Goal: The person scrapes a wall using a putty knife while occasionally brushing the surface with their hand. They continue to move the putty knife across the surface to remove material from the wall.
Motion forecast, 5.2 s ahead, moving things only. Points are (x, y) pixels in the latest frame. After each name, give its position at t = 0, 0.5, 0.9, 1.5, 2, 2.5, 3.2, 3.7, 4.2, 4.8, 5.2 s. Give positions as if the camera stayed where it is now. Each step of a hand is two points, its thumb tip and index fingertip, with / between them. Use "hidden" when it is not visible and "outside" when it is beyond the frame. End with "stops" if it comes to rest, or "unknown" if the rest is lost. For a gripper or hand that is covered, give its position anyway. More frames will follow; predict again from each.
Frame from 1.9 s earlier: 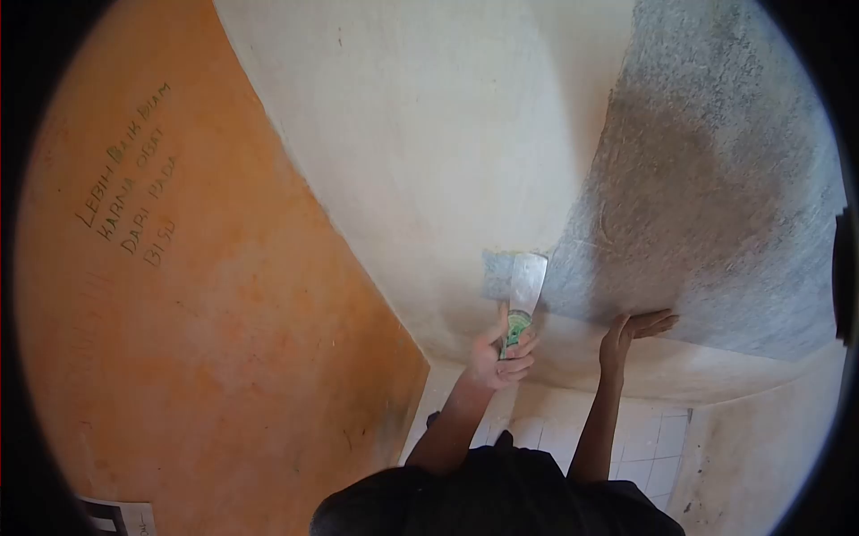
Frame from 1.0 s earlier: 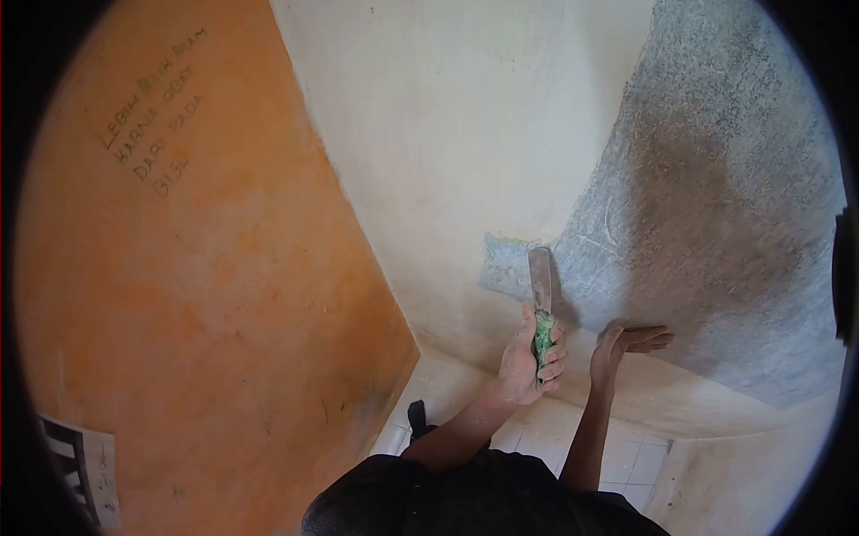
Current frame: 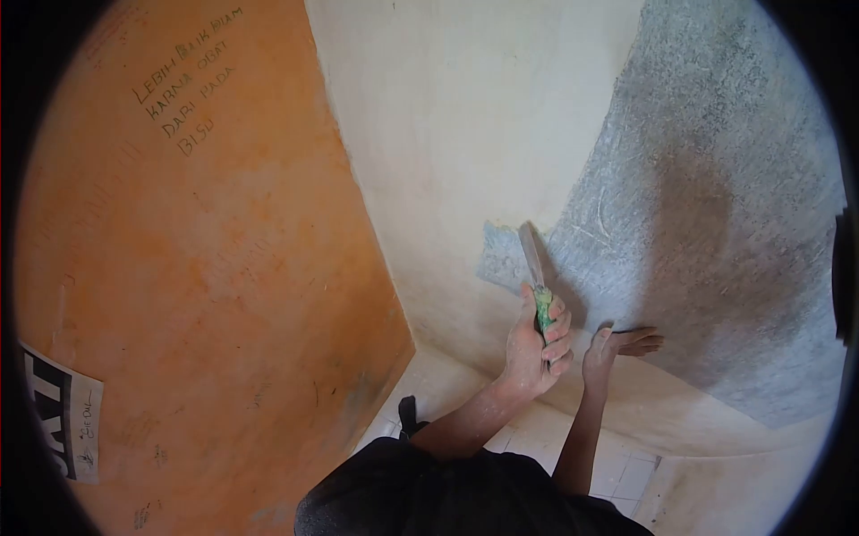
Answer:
putty knife with green handle: (540, 283) (530, 277) (513, 269) (534, 282) (506, 268) (507, 286) (518, 291) (514, 285) (512, 288) (502, 291) (523, 256)
left hand: (519, 287)/(549, 312) (501, 277)/(534, 298) (512, 281)/(540, 303) (519, 288)/(545, 312) (487, 278)/(519, 305) (487, 291)/(513, 312) (495, 287)/(507, 320) (488, 293)/(500, 328) (487, 287)/(500, 323) (478, 290)/(492, 325) (503, 258)/(527, 283)
right hand: (607, 326)/(596, 336) (607, 324)/(596, 335) (606, 326)/(596, 336) (603, 322)/(594, 334) (606, 334)/(616, 326) (606, 328)/(656, 335) (603, 326)/(638, 327) (600, 330)/(630, 325) unknown

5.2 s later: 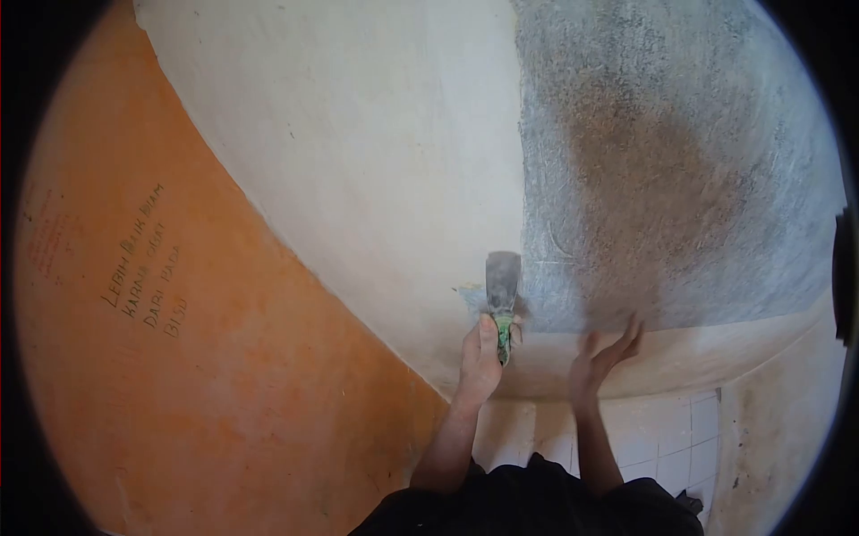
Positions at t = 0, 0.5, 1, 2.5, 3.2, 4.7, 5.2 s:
putty knife with green handle: (502, 306) (526, 321) (526, 330) (521, 338) (530, 329) (520, 321) (522, 328)
left hand: (484, 317)/(516, 325) (360, 254)/(369, 240) (352, 233)/(334, 208) (370, 249)/(351, 216) (367, 250)/(354, 215) (432, 303)/(368, 273) unknown
right hand: (593, 333)/(630, 316) (517, 346)/(509, 348) (518, 353)/(511, 359) (514, 355)/(508, 361) (525, 339)/(516, 359) (514, 340)/(506, 356) (514, 340)/(508, 359)

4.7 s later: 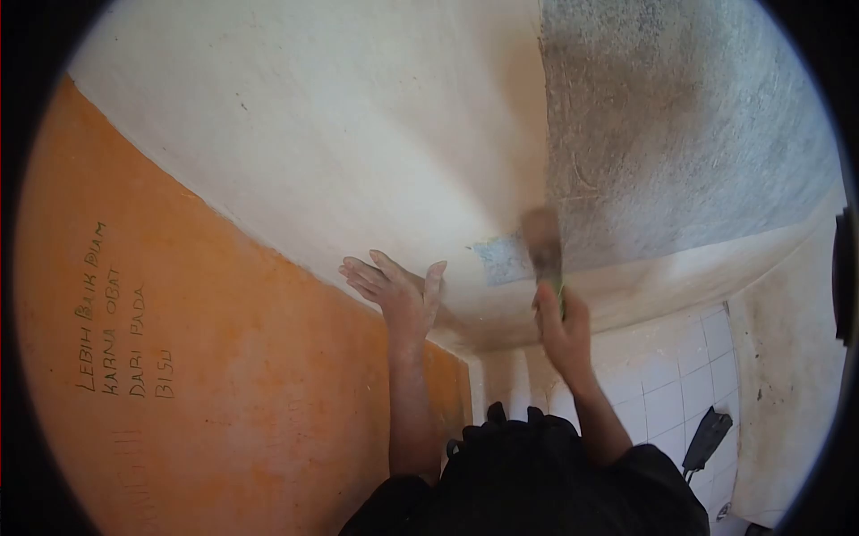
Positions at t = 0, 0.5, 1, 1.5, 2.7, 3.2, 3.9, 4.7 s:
putty knife with green handle: (548, 268) (551, 276) (553, 279) (545, 279) (543, 280) (541, 284) (541, 251) (534, 279)
right hand: (546, 290)/(539, 309) (546, 290)/(541, 311) (548, 299)/(544, 316) (544, 294)/(541, 318) (538, 289)/(535, 319) (534, 298)/(534, 325) (537, 272)/(527, 304) (533, 294)/(526, 324)

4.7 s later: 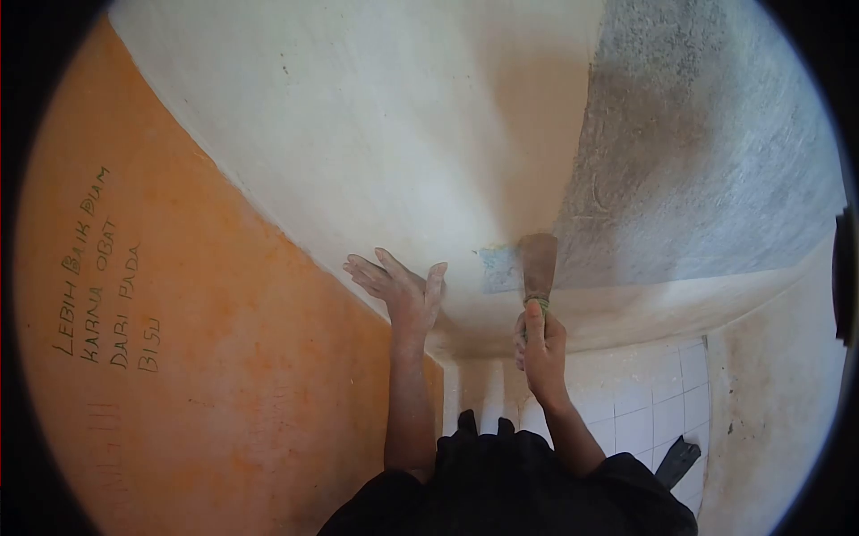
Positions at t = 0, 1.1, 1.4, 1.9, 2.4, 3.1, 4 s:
putty knife with green handle: (537, 292) (575, 250) (553, 274) (562, 261) (542, 296) (554, 280) (545, 286)
right hand: (535, 306)/(523, 335) (563, 278)/(541, 312) (553, 286)/(537, 320) (559, 275)/(545, 312) (539, 305)/(529, 335) (556, 297)/(540, 329) (550, 304)/(533, 337)

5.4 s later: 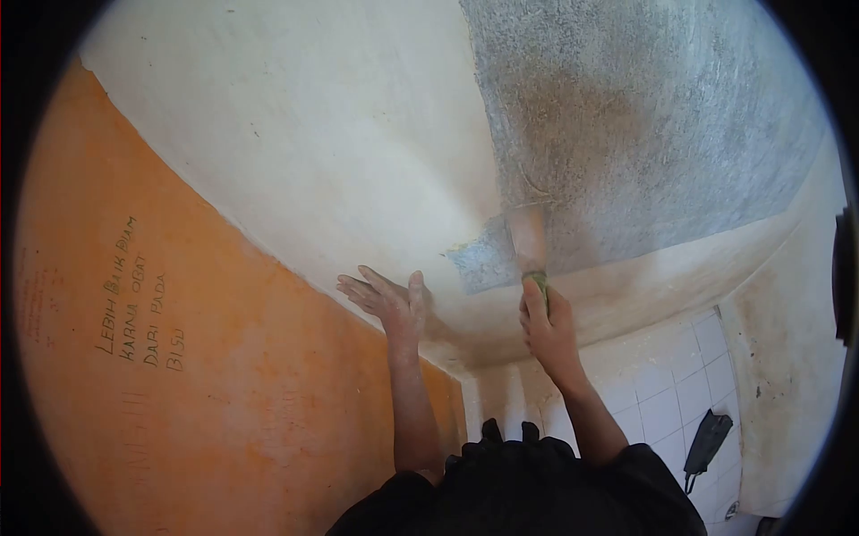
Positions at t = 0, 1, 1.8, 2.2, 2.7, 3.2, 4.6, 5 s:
putty knife with green handle: (533, 265) (525, 263) (520, 280) (507, 281) (496, 292) (517, 297) (532, 266) (521, 267)
right hand: (525, 285)/(518, 310) (515, 273)/(512, 300) (515, 296)/(512, 319) (501, 295)/(501, 313) (490, 305)/(494, 316) (512, 312)/(511, 323) (523, 283)/(533, 289) (519, 282)/(532, 292)

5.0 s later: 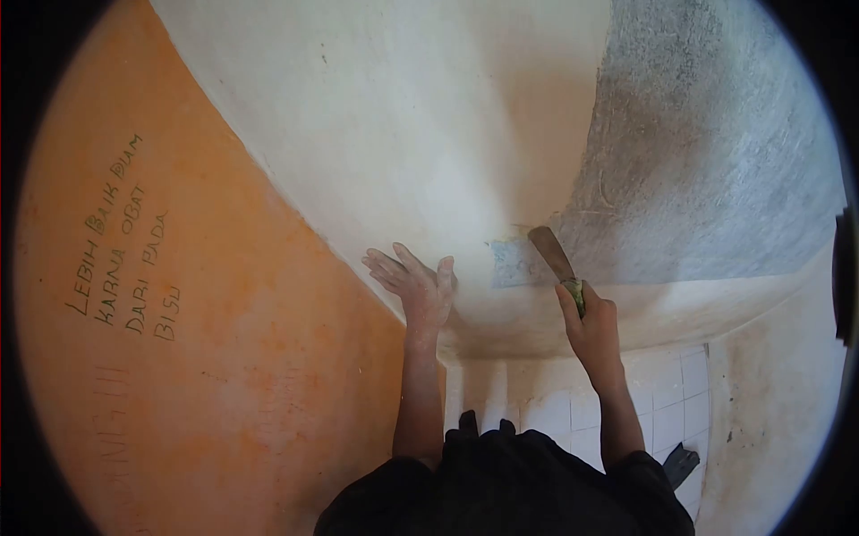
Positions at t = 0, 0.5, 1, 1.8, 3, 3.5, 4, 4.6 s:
putty knife with green handle: (565, 275) (553, 286) (544, 288) (521, 302) (507, 287) (512, 268) (498, 289) (509, 287)
left hand: (450, 261)/(388, 243) (449, 264)/(391, 242) (447, 263)/(391, 243) (447, 264)/(392, 244) (445, 265)/(392, 245) (444, 270)/(396, 245) (491, 307)/(501, 297) (507, 297)/(521, 304)
right hand: (561, 290)/(570, 302) (549, 298)/(551, 308) (541, 302)/(544, 316) (512, 313)/(508, 334) (498, 297)/(495, 324) (504, 281)/(502, 307) (498, 303)/(489, 309) (688, 254)/(700, 233)

